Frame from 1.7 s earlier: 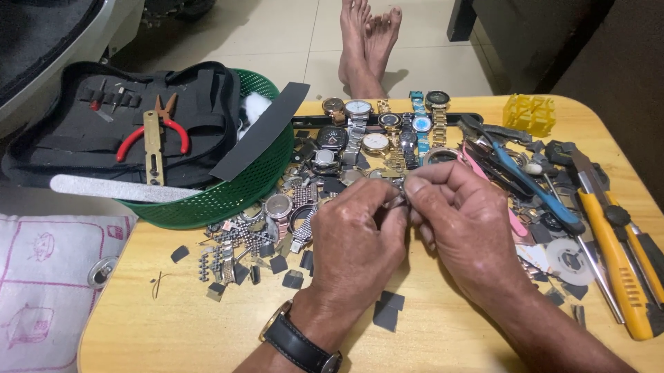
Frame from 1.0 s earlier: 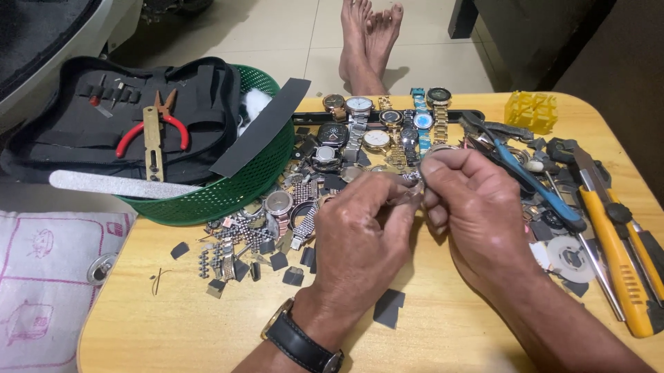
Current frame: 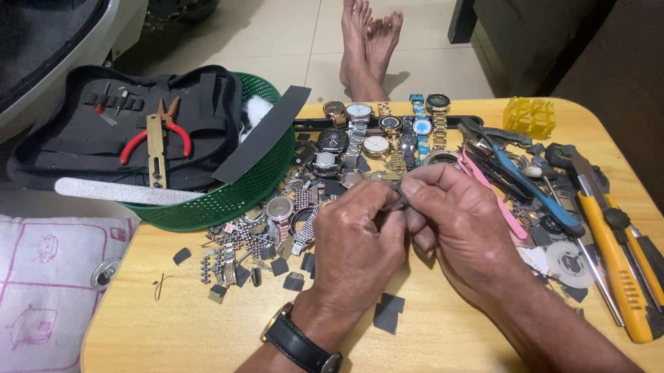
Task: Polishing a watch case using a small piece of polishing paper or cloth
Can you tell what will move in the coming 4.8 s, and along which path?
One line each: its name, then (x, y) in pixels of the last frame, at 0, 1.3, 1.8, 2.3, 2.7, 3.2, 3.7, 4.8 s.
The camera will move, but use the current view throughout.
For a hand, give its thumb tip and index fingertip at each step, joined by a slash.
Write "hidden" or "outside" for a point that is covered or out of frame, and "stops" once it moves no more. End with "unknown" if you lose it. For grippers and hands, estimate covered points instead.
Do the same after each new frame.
small piece of dark sandpaper: (400, 192) (407, 183) (403, 185) (409, 178) (396, 194) (413, 178) stops
left hand: (396, 209)/(400, 214) (397, 201)/(390, 210) (394, 207)/(398, 211) (401, 206)/(399, 205) (394, 209)/(393, 212) (408, 197)/(406, 200) (407, 204)/(410, 202) (402, 205)/(408, 199)
right hand: (413, 188)/(406, 185) (417, 183)/(412, 175) (414, 188)/(410, 182) (417, 177)/(411, 170) (407, 194)/(400, 187) (425, 175)/(405, 176) (415, 187)/(406, 190) (412, 191)/(408, 170)

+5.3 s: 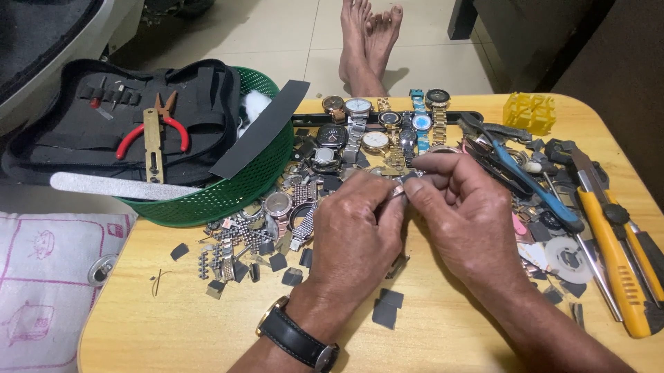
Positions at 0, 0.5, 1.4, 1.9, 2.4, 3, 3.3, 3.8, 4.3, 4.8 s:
right hand: (411, 193)/(414, 165) (417, 194)/(410, 173) (415, 187)/(413, 170) (413, 188)/(416, 161) (411, 190)/(417, 163) (413, 186)/(421, 162) (414, 183)/(426, 158) (416, 187)/(413, 169) (416, 189)/(426, 166) (413, 190)/(424, 165)

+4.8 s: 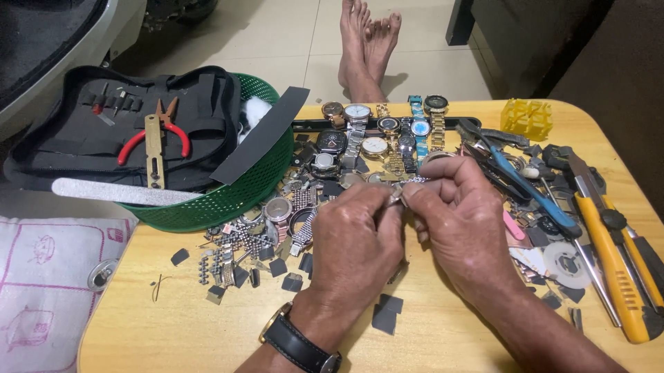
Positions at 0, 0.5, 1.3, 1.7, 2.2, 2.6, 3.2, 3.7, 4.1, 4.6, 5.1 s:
small piece of dark sandpaper: (403, 193) (401, 192) (409, 179) (404, 186) (408, 184) (407, 183) (409, 182) (406, 182) (400, 192) (404, 184) (414, 171)
right hand: (411, 195)/(421, 170) (411, 192)/(418, 173) (416, 191)/(423, 164) (410, 195)/(411, 176) (417, 188)/(417, 172) (416, 192)/(416, 171) (418, 188)/(423, 167) (417, 189)/(420, 169) (411, 194)/(415, 175) (414, 186)/(421, 169) (423, 180)/(425, 159)

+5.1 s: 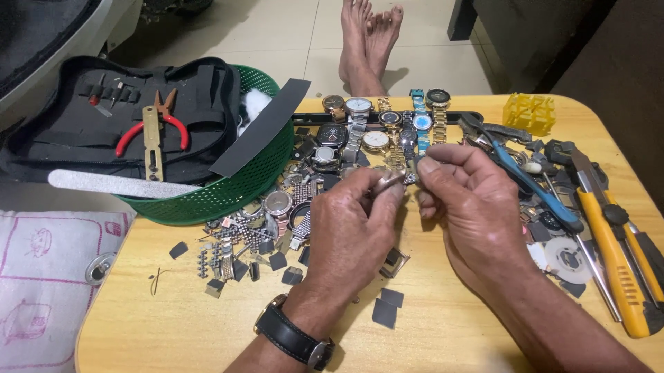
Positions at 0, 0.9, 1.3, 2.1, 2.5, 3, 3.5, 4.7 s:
metal watch case: (388, 182) (390, 194) (391, 188) (388, 193) (386, 191) (385, 193) (390, 189) (371, 199)
small piece of dark sandpaper: (418, 164) (404, 178) (408, 177) (403, 188) (402, 191) (402, 197) (414, 173) (404, 182)
left hand: (394, 192)/(399, 190) (404, 200)/(397, 202) (401, 196)/(399, 197) (392, 201)/(393, 199) (393, 200)/(391, 200) (387, 203)/(388, 202) (398, 198)/(392, 202) (394, 190)/(397, 192)
right hand: (426, 172)/(430, 151) (416, 184)/(412, 165) (421, 181)/(413, 173) (415, 189)/(412, 178) (409, 193)/(407, 182) (410, 187)/(407, 173) (424, 183)/(424, 148) (411, 197)/(410, 177)

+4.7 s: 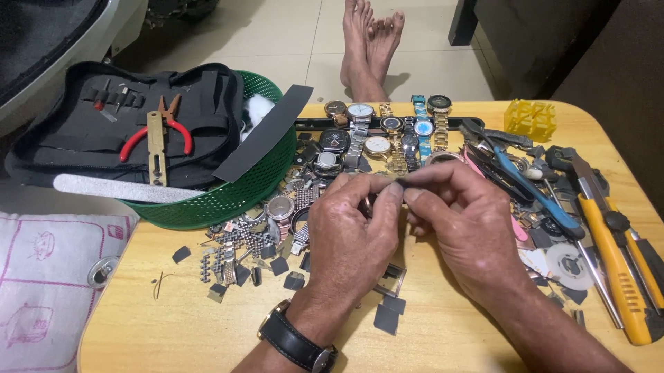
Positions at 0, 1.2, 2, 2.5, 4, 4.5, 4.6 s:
metal watch case: (370, 202) (362, 205) (384, 185) (391, 197) (389, 206) stops
small piece of dark sandpaper: (404, 185) (398, 181) (416, 178) (405, 187) (402, 193) (398, 196) (397, 194)
left hand: (394, 193)/(396, 195) (385, 184)/(391, 201) (394, 195)/(384, 156) (396, 201)/(401, 198) (396, 212)/(402, 206) stops
right hand: (411, 200)/(410, 180) (403, 201)/(401, 185) (423, 186)/(421, 185) (415, 196)/(416, 197) (412, 194)/(412, 200) (409, 200)/(411, 208) (407, 199)/(408, 204)

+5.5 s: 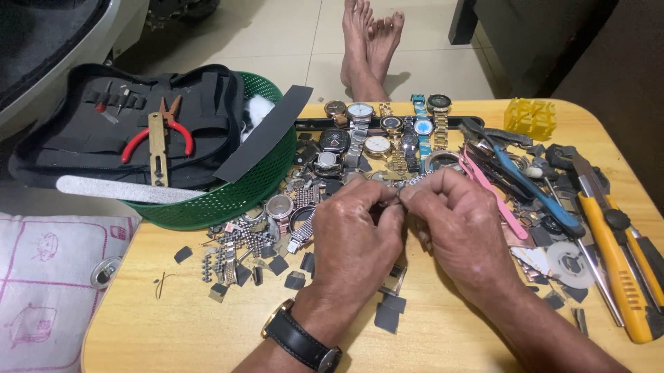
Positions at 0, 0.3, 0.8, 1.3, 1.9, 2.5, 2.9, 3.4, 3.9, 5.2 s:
metal watch case: (386, 205) (387, 204) (388, 200) (387, 201) (383, 199) (383, 192) (389, 194) (395, 197) stops
small piece of dark sandpaper: (399, 194) (399, 191) (399, 190) (399, 191) (395, 189) (399, 185) (409, 183) (412, 181) (411, 183) (408, 186)
right hand: (409, 197)/(410, 204) (408, 194)/(407, 199) (413, 189)/(415, 194) (414, 194)/(409, 199) (406, 191)/(408, 198) (413, 189)/(407, 199) (420, 185)/(416, 196) (420, 178)/(424, 182) (419, 186)/(419, 188) (415, 186)/(415, 191)

